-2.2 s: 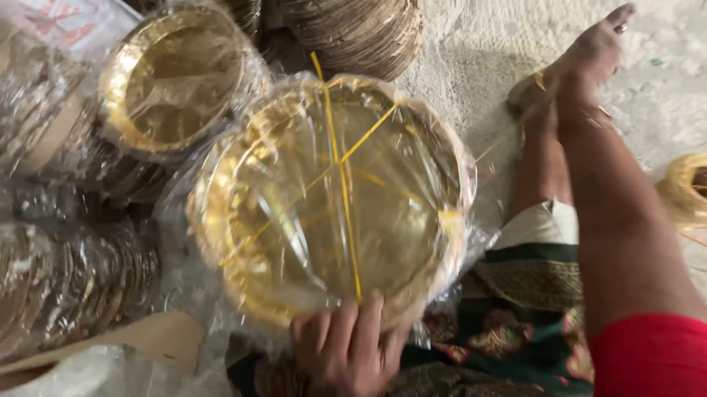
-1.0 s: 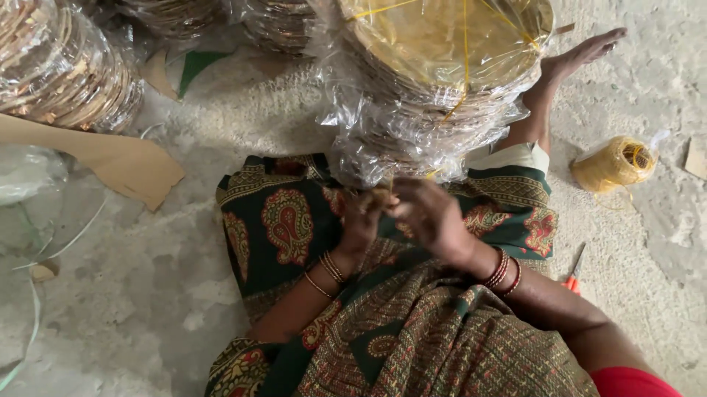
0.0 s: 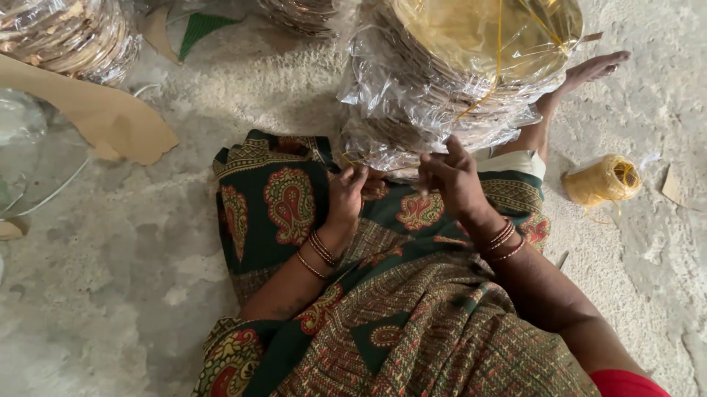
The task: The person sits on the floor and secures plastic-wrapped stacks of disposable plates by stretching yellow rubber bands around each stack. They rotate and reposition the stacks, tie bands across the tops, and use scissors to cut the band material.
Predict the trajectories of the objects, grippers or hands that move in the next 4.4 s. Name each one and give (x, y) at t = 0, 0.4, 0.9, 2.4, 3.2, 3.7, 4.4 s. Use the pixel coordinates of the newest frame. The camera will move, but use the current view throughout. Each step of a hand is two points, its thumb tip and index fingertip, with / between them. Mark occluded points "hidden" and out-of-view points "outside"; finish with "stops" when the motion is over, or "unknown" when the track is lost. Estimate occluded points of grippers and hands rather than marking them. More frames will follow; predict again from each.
length of yellow band: (381, 169) (358, 151) (378, 132) (369, 176) (354, 135) (379, 138) (446, 181)
left hand: (363, 166)/(375, 172) (357, 154)/(365, 159) (377, 136)/(382, 138) (355, 175)/(360, 184) (339, 132)/(344, 141) (362, 113)/(368, 119) (409, 101)/(385, 32)
right hand: (426, 158)/(436, 149) (412, 183)/(411, 171) (437, 165)/(409, 148) (421, 173)/(425, 149) (418, 184)/(406, 176) (434, 170)/(414, 149) (479, 260)/(470, 259)

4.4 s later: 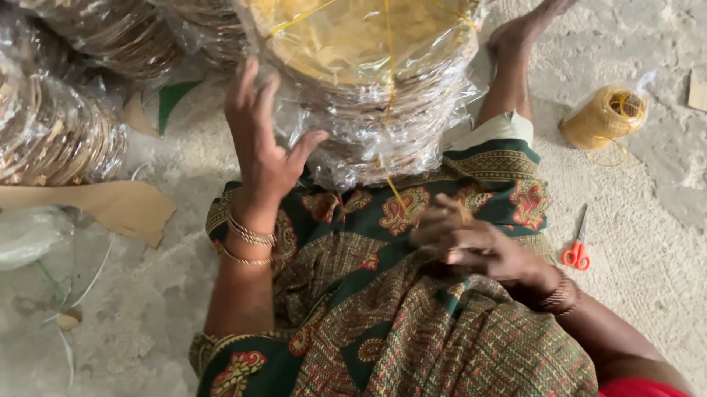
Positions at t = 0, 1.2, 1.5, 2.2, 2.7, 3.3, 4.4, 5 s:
plastic-wrapped stack of gold plates: (370, 77) (372, 45) (344, 27) (349, 116) (349, 116) (349, 116) (347, 106) (356, 93)
length of yellow band: (393, 187) (458, 106) (467, 95) (379, 275) (298, 237) (364, 221) (370, 240) (311, 204)
left hand: (321, 129)/(268, 76) (465, 141)/(441, 101) (399, 140)/(406, 114) (399, 242)/(409, 231) (324, 225)/(338, 214) (317, 255)/(316, 221) (359, 189)/(347, 163) (367, 193)/(361, 176)

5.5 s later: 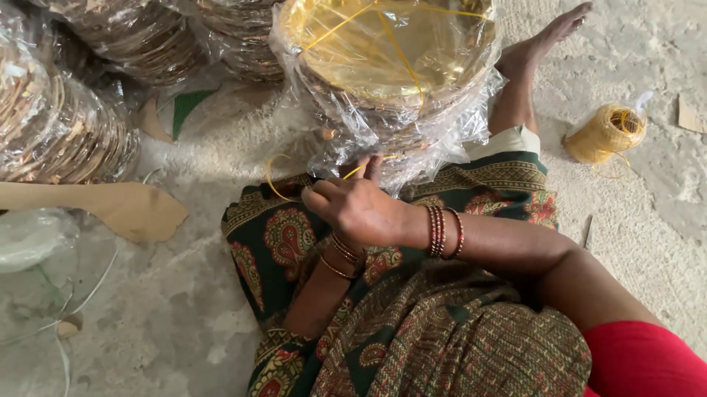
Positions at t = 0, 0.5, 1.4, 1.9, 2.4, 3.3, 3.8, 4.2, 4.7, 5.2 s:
plastic-wrapped stack of gold plates: (389, 79) (386, 77) (390, 76) (386, 83) (381, 85) (384, 90) (376, 88) (409, 76) (448, 90) (444, 108)
length of yellow band: (351, 173) (381, 160) (384, 161) (381, 153) (390, 146) (398, 183) (414, 175) (446, 183) (403, 125) (352, 180)
left hand: (348, 181)/(363, 160) (370, 156)/(372, 157) (369, 156)/(366, 163) (369, 153)/(363, 165) (375, 167)/(378, 158) (381, 172)/(378, 161) (382, 170)/(381, 161) (421, 114)/(400, 64) (514, 166)/(488, 156) (505, 182)/(485, 179)
right hand: (333, 201)/(323, 190) (388, 175)/(385, 153) (388, 192)/(379, 165) (394, 171)/(379, 155) (408, 172)/(403, 163) (413, 247)/(416, 240) (466, 178)/(462, 194) (502, 159)/(497, 175) (546, 115)/(535, 122) (498, 65)/(486, 77)

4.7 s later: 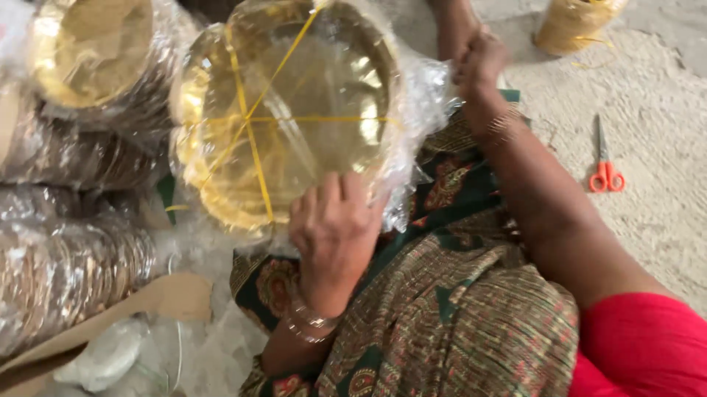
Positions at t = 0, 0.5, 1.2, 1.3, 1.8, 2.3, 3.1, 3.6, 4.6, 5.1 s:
plastic-wrapped stack of gold plates: (300, 121) (298, 153) (246, 128) (250, 128) (231, 131) (231, 131) (231, 131) (231, 131) (227, 159) (220, 162)
length of yellow band: (331, 119) (314, 191) (402, 137) (412, 148) (390, 215) (359, 233) (343, 232) (348, 260) (339, 227) (283, 245)
left hand: (393, 187)/(352, 198) (371, 229)/(356, 226) (262, 211)/(237, 234) (247, 215)/(226, 228) (369, 222)/(373, 209) (354, 231)/(354, 228) (342, 240)/(343, 236) (337, 242)/(337, 242) (334, 225)/(342, 221) (256, 238)/(258, 242)
right hand: (486, 27)/(475, 44) outside/(408, 4) (455, 63)/(458, 80) (462, 85)/(459, 102) (409, 229)/(418, 221) (380, 238)/(385, 229) (331, 173)/(340, 175) (312, 220)/(301, 215) (314, 188)/(326, 188) (325, 212)/(344, 214)

